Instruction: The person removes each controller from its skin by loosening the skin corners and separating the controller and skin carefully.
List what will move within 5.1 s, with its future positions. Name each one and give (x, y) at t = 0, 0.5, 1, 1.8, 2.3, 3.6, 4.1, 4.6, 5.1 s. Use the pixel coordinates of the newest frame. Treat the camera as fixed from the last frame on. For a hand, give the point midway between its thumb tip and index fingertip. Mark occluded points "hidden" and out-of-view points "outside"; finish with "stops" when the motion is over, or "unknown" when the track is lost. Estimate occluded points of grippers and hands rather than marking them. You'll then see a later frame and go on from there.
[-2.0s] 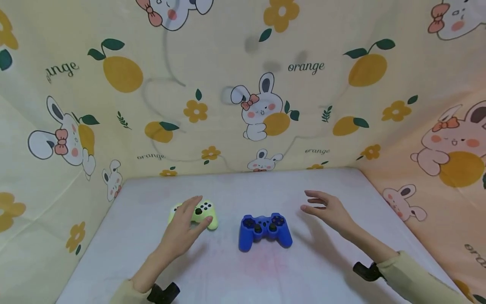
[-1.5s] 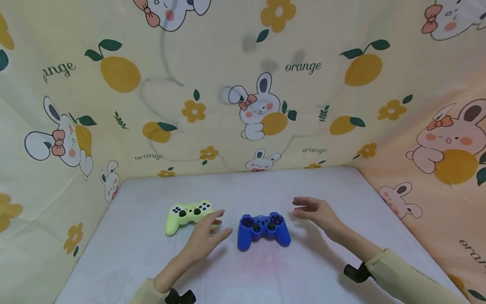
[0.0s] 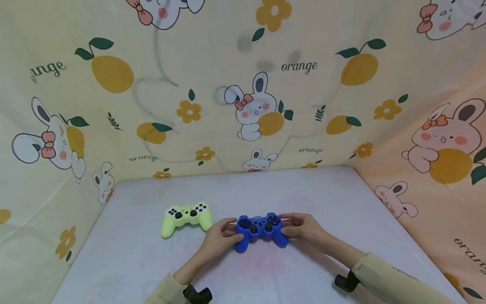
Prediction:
dark blue game controller: (260, 227) (261, 227) (260, 226) (260, 234) (261, 239) stops
blue silicone controller skin: (261, 231) (261, 231) (260, 231) (260, 236) (261, 242) stops
left hand: (244, 227) (245, 228) (245, 227) (242, 235) (241, 238) (258, 238) stops
right hand: (285, 223) (284, 224) (285, 225) (288, 231) (289, 237) (273, 236) (273, 237) (272, 229) (278, 226)

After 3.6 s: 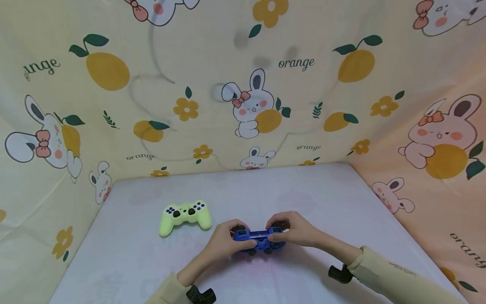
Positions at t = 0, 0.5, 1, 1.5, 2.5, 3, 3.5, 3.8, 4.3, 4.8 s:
right hand: (272, 233) (271, 235) (271, 226) (276, 224) (285, 227) (288, 227) (292, 231) (293, 232) (295, 230) (298, 232)

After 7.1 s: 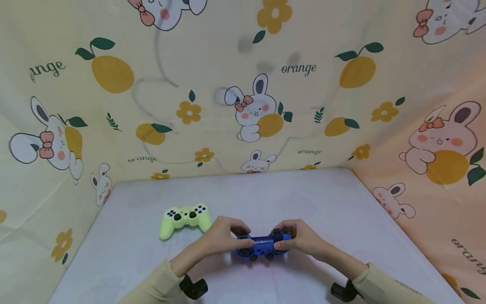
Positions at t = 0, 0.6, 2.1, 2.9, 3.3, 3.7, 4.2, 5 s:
left hand: (257, 238) (258, 240) (252, 229) (242, 227) (246, 232) (251, 237) (245, 237) (241, 241)

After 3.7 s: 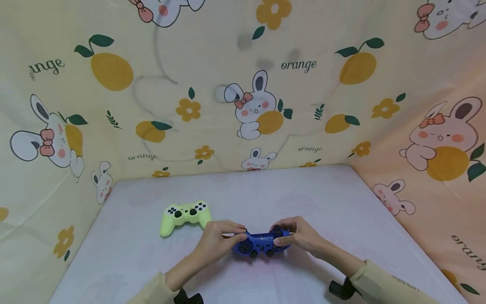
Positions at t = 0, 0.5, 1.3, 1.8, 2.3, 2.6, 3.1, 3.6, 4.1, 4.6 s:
dark blue game controller: (261, 241) (261, 241) (260, 238) (261, 236) (263, 237) (262, 236) (261, 235) (260, 236) (260, 236) (258, 231)
left hand: (251, 234) (245, 234) (241, 238) (251, 229) (251, 231) (251, 230) (250, 229) (249, 229) (249, 230) (247, 221)
right hand: (276, 236) (276, 234) (276, 231) (278, 227) (282, 227) (282, 226) (283, 226) (283, 227) (283, 228) (279, 222)

